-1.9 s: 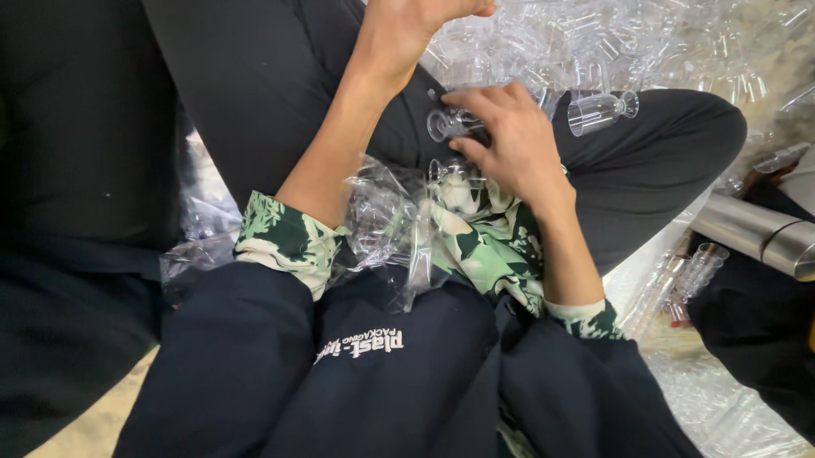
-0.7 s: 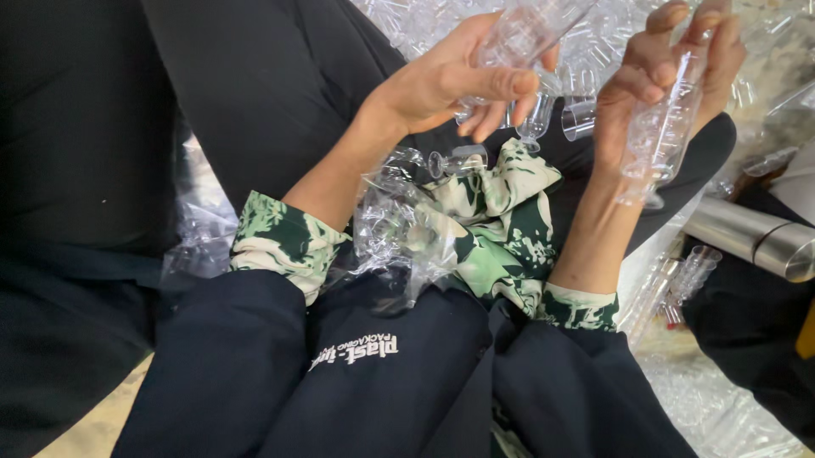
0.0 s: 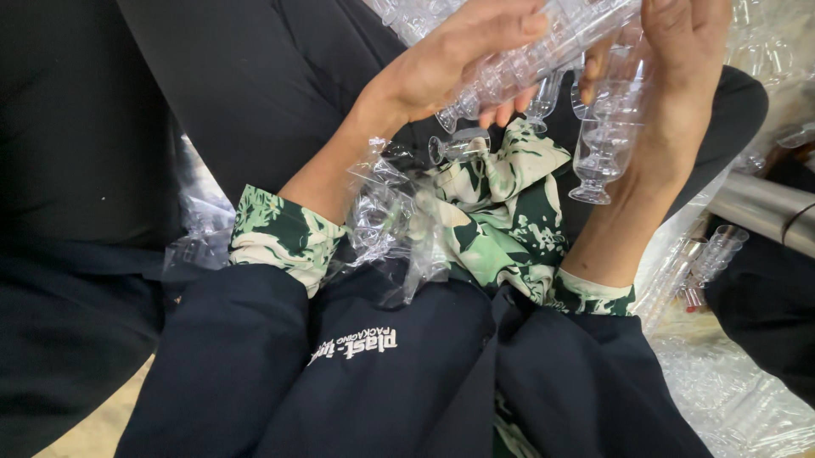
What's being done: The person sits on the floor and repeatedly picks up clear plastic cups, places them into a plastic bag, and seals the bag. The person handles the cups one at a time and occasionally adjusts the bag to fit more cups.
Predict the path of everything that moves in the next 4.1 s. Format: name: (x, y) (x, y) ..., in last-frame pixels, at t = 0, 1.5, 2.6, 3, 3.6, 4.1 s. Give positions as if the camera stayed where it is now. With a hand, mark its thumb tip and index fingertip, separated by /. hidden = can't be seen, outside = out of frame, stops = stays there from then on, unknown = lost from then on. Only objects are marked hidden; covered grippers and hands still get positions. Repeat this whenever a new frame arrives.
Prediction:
long stack of clear plastic cups: (541, 53) (581, 95) (519, 53) (537, 30) (601, 29) (594, 20)
short stack of clear plastic cups: (611, 121) (732, 51) hidden hidden hidden hidden
left hand: (529, 28)/(542, 60) (547, 114)/(572, 89) (536, 36)/(494, 43) (522, 31)/(515, 23) (536, 71)/(557, 20) (549, 60)/(569, 8)
right hand: (663, 4)/(631, 13) outside (550, 71)/(574, 43) (529, 81)/(543, 52) outside (694, 32)/outside

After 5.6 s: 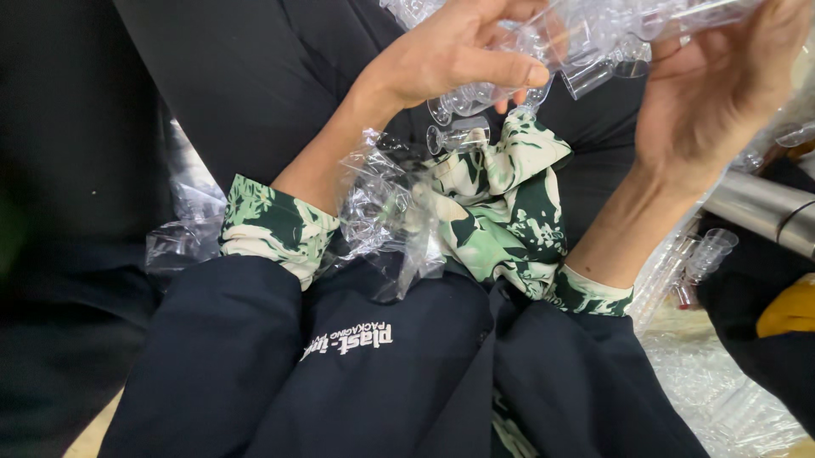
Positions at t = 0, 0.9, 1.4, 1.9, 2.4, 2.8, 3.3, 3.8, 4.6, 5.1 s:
long stack of clear plastic cups: (592, 36) (578, 24) (563, 38) (574, 17) outside (602, 15) (583, 42) hidden hidden hidden
right hand: (760, 33)/outside (662, 11)/outside (617, 24)/outside (515, 94)/outside (541, 60)/outside (537, 51)/outside (564, 78)/(641, 21) (564, 73)/(621, 40) (563, 85)/(617, 54) (558, 83)/(631, 39)

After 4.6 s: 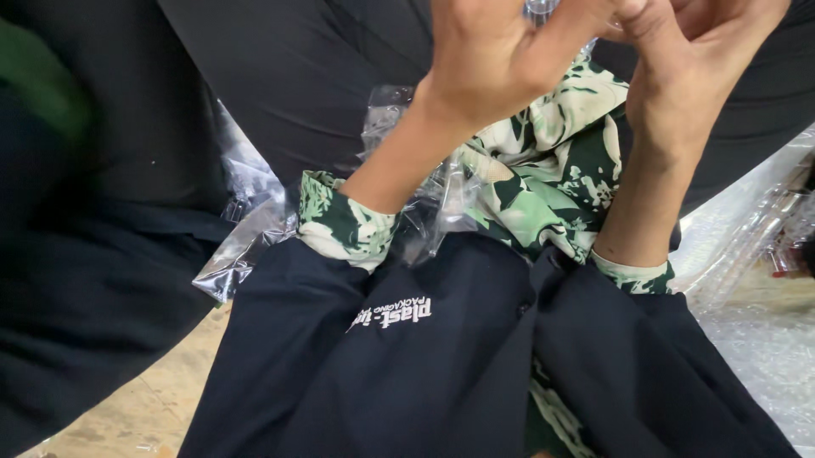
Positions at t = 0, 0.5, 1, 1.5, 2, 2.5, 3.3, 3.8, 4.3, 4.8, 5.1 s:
right hand: (641, 10)/outside (637, 7)/outside outside (596, 0)/outside (585, 14)/outside (569, 22)/outside (572, 21)/outside outside outside outside outside

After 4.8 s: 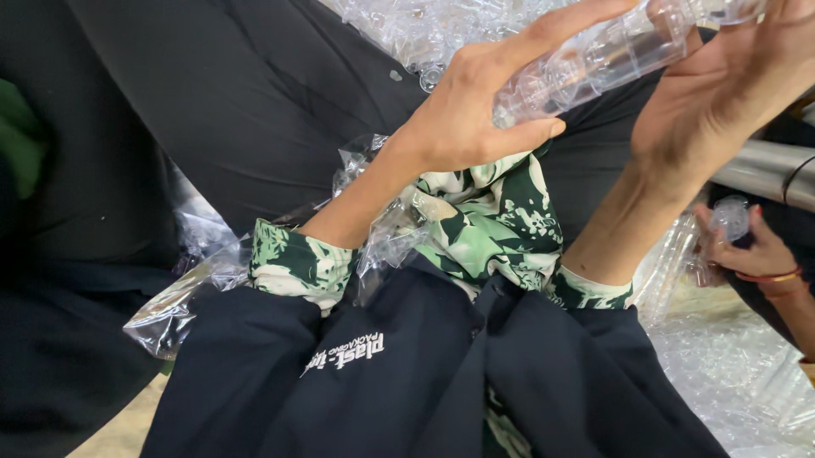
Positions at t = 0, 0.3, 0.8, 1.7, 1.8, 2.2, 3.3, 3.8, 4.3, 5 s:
long stack of clear plastic cups: (599, 61) (606, 59) (623, 18) (523, 153) (528, 125) (509, 51) (530, 82) (506, 92) (513, 99) (523, 101)
short stack of clear plastic cups: hidden hidden hidden (719, 58) (717, 59) (638, 55) (678, 65) (592, 186) (582, 190) (604, 194)
left hand: (528, 129)/(585, 22) (538, 125)/(584, 16) (567, 70)/outside (499, 180)/(519, 135) (509, 159)/(521, 107) (538, 109)/(501, 9) (503, 135)/(505, 32) (491, 133)/(480, 60) (496, 138)/(490, 64) (499, 145)/(498, 63)
right hand: (777, 49)/outside (806, 60)/outside (666, 49)/outside (730, 92)/(791, 43) (719, 90)/(775, 32) (607, 96)/(644, 30) (739, 99)/(773, 31) (596, 197)/(634, 167) (587, 206)/(620, 173) (605, 206)/(621, 165)

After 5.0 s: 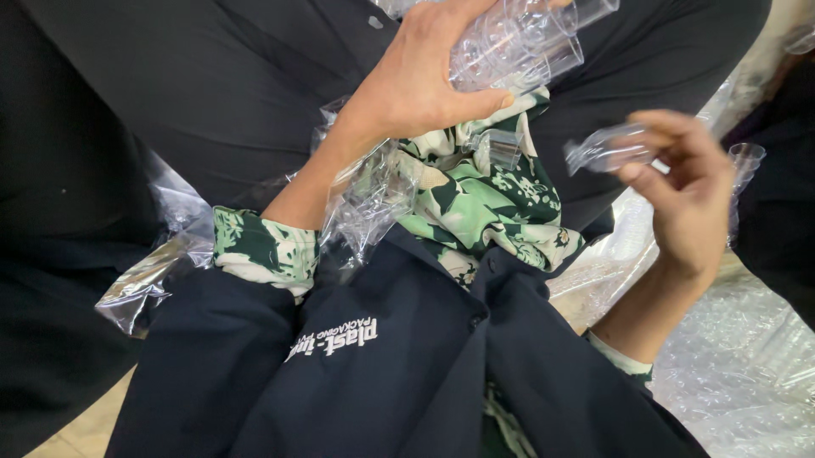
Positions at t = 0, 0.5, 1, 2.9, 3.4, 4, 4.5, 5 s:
long stack of clear plastic cups: (522, 45) (525, 38) (531, 38) outside outside outside outside outside
short stack of clear plastic cups: (611, 150) (554, 116) (602, 21) hidden hidden hidden hidden hidden
left hand: (495, 99)/outside (493, 95)/outside (484, 105)/outside (463, 20)/outside outside (452, 40)/outside outside outside
right hand: (612, 163)/(630, 117) (547, 72)/(554, 55) (636, 32)/(623, 53) unknown

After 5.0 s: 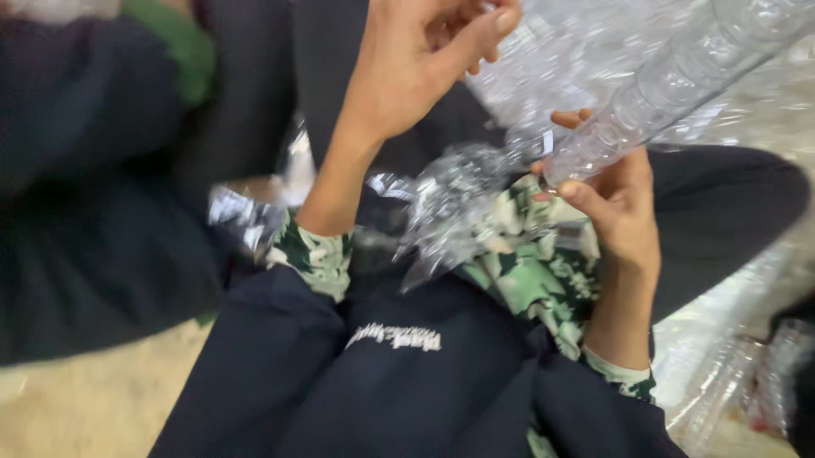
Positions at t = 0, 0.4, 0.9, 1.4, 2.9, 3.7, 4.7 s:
long stack of clear plastic cups: (669, 89) (620, 87) (516, 169) (450, 201) (467, 66) (361, 232) (385, 211)
clear plastic bag: (439, 210) (439, 210) (359, 164) (323, 158) (336, 76) (386, 248) (393, 217)
clear plastic stemmed cup: (593, 177) (593, 177) (593, 177) (593, 177) (593, 177) (593, 177) (625, 203)
left hand: (499, 25)/(498, 20) (475, 224)/(479, 193) (391, 198)/(405, 201) (370, 182)/(411, 131) (471, 235)/(529, 203) (494, 268)/(560, 252) (541, 253)/(557, 223)
right hand: (559, 185)/(587, 113) (550, 196)/(572, 142) (541, 247)/(552, 196) (516, 261)/(515, 212) (519, 200)/(534, 155) (469, 300)/(457, 279) (607, 221)/(653, 196)

